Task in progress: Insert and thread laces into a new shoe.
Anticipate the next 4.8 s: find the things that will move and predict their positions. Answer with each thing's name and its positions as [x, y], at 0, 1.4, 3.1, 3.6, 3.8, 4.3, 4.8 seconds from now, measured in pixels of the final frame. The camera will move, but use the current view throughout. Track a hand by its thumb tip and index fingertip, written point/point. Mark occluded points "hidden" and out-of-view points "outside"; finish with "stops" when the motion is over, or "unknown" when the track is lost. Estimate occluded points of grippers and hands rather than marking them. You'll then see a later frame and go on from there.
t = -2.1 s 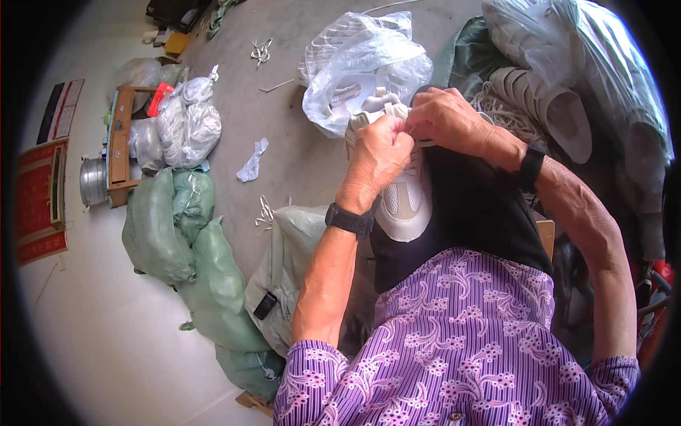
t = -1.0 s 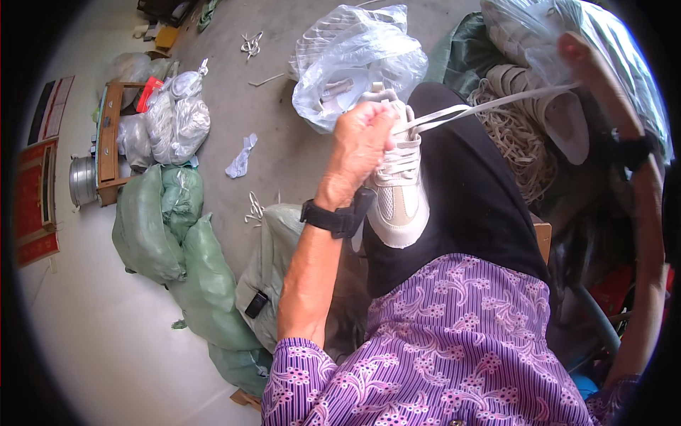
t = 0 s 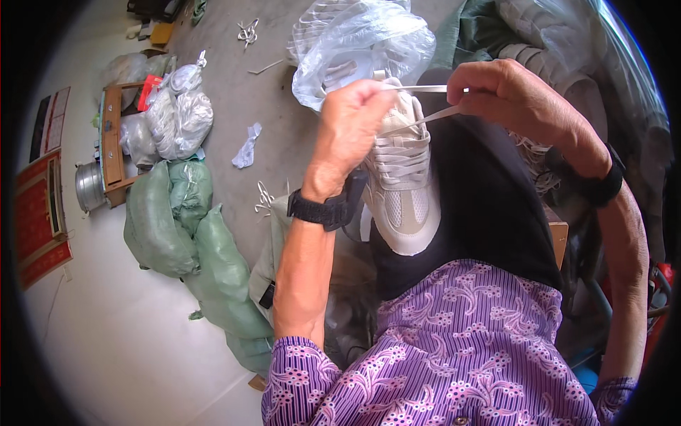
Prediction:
white flat shoelace: [404, 130] [397, 136] [391, 146] [398, 146] [398, 148] [398, 153] [400, 130]
left hand: [397, 93]/[398, 100] [196, 212]/[204, 203] [342, 138]/[346, 143] [362, 130]/[361, 134] [357, 134]/[363, 140] [364, 137]/[370, 139] [318, 129]/[330, 116]
right hand: [463, 107]/[458, 99] [494, 94]/[487, 97] [432, 123]/[437, 121] [437, 120]/[436, 113] [408, 106]/[395, 97] [377, 126]/[373, 125] [515, 48]/[514, 45]

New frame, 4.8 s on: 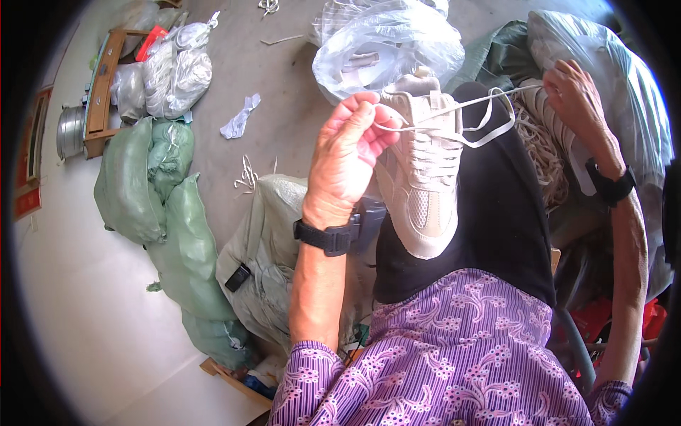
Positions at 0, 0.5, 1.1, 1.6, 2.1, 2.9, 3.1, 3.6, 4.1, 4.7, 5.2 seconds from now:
white flat shoelace: [436, 131] [435, 135] [436, 153] [442, 145] [455, 126] [421, 146] [423, 151] [424, 151] [445, 138] [460, 134] [430, 135]
left hand: [362, 106]/[374, 97] [393, 105]/[391, 101] [445, 128]/[446, 132] [447, 128]/[448, 126] [436, 128]/[427, 121] [373, 102]/[366, 99] [391, 134]/[385, 139] [426, 84]/[417, 82] [461, 102]/[442, 100] [453, 118]/[452, 116] [328, 100]/[337, 84]
right hand: [551, 86]/[551, 84] [493, 121]/[495, 115] [467, 133]/[464, 127] [473, 149]/[473, 136] [471, 153]/[474, 147] [434, 125]/[430, 124] [441, 119]/[436, 116] [445, 137]/[432, 125] [551, 128]/[549, 121] [565, 86]/[547, 79] [478, 126]/[484, 128]

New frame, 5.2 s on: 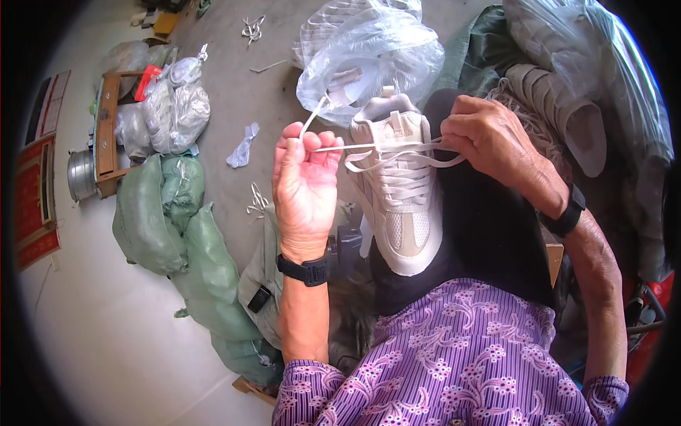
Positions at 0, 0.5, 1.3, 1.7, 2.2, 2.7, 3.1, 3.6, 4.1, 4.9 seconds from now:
left hand: [297, 142]/[303, 124] [289, 136]/[292, 127] [355, 138]/[360, 140] [360, 144]/[364, 148] [362, 145]/[363, 153] [371, 137]/[367, 141] [371, 139]/[367, 139] [360, 146]/[362, 153] [368, 139]/[369, 135] [377, 164]/[371, 147]
right hand: [452, 136]/[459, 135] [440, 135]/[451, 135] [447, 135]/[452, 133] [447, 132]/[450, 131] [441, 132]/[446, 134] [438, 118]/[440, 117] [394, 129]/[382, 126] [383, 136]/[376, 131] [451, 94]/[452, 94] [429, 107]/[427, 101]

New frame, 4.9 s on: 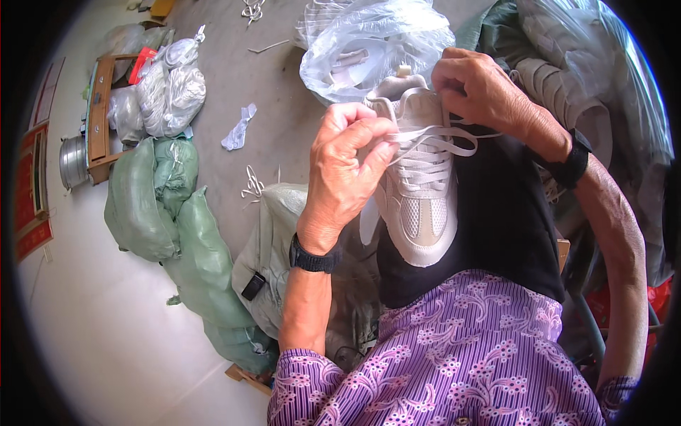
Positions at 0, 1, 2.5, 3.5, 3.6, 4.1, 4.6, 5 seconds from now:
white laced sneaker upper: [416, 176] [426, 193] [415, 169] stops
white flat shoelace: [426, 144] [447, 146] [420, 140] stops
left hand: [393, 145]/[387, 127] [444, 118]/[443, 114] [381, 108]/[379, 106] [384, 123]/[380, 119] [384, 123]/[381, 121] [381, 116]/[384, 118] [380, 121]/[381, 116] [374, 118]/[374, 115]
right hand: [448, 91]/[446, 84] [470, 116]/[468, 114] [448, 91]/[444, 86] [455, 132]/[459, 118] [457, 136]/[462, 124] [483, 130]/[488, 131] [433, 102]/[432, 97] [415, 80]/[418, 73]

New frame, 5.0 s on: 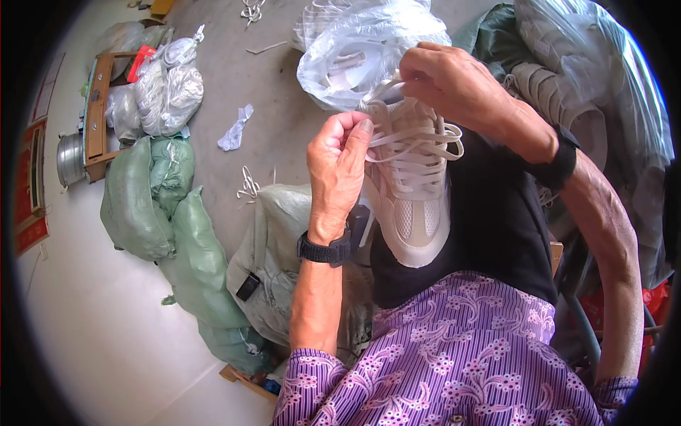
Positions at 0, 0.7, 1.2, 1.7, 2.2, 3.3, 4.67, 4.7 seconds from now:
white laced sneaker upper: [410, 176] [410, 173] [408, 169] [412, 171] [448, 159] [457, 115] [510, 210] [513, 208]
white flat shoelace: [415, 145] [408, 148] [405, 143] [414, 146] [457, 139] [363, 144] hidden hidden
matching white laced sneaker upper: hidden hidden hidden [364, 220] [373, 191] [196, 181] [424, 187] [428, 183]
left hand: [369, 121]/[370, 118] [341, 120]/[351, 121] [339, 118]/[346, 116] [340, 149]/[347, 153] [377, 187]/[381, 201] [162, 235]/[148, 203] [408, 165]/[390, 135] [407, 165]/[390, 136]
right hand: [411, 84]/[414, 77] [448, 120]/[448, 112] [440, 70]/[444, 69] [465, 97]/[462, 95] [496, 89]/[474, 82] [594, 123]/[529, 2] [480, 266]/[450, 254] [476, 265]/[450, 249]

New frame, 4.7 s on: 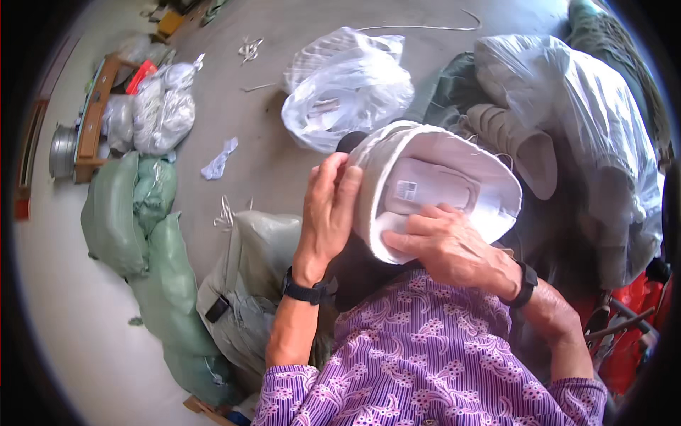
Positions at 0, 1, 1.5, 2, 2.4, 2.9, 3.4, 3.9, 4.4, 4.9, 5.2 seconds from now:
white laced sneaker upper: [433, 192] [545, 163] [543, 158] stops
matching white laced sneaker upper: [368, 181] [532, 148] stops
white unlaced sneaker upper: hidden [317, 119] [317, 119] [317, 119] [317, 119] [309, 135] [274, 119] [216, 101] [163, 209] [367, 191] [376, 202]
matching white unlaced sneaker upper: hidden hidden hidden hidden hidden hidden [355, 95] [349, 97] [354, 108] [349, 225] [362, 240]
clear plastic bag of shoe uppers: [347, 87] [347, 87] [347, 87] [347, 87] [347, 87] [333, 99] [341, 82] stops
left hand: [355, 173]/[345, 158] [406, 161]/[404, 154] [391, 154]/[391, 157] [356, 143]/[361, 145] [318, 127]/[315, 130] [290, 126]/[283, 122] [217, 127]/[211, 110] [125, 132]/[112, 122] [104, 210]/[99, 196] [351, 156]/[338, 138] [395, 154]/[382, 139]
right hand: [421, 258]/[393, 241] [524, 171]/[523, 162] [513, 173]/[516, 162] [533, 183]/[536, 170] [527, 186]/[529, 185] [475, 181]/[475, 175] [400, 98]/[398, 93] [367, 116]/[353, 76] [400, 144]/[381, 128] [381, 285]/[368, 273] [402, 267]/[384, 253]

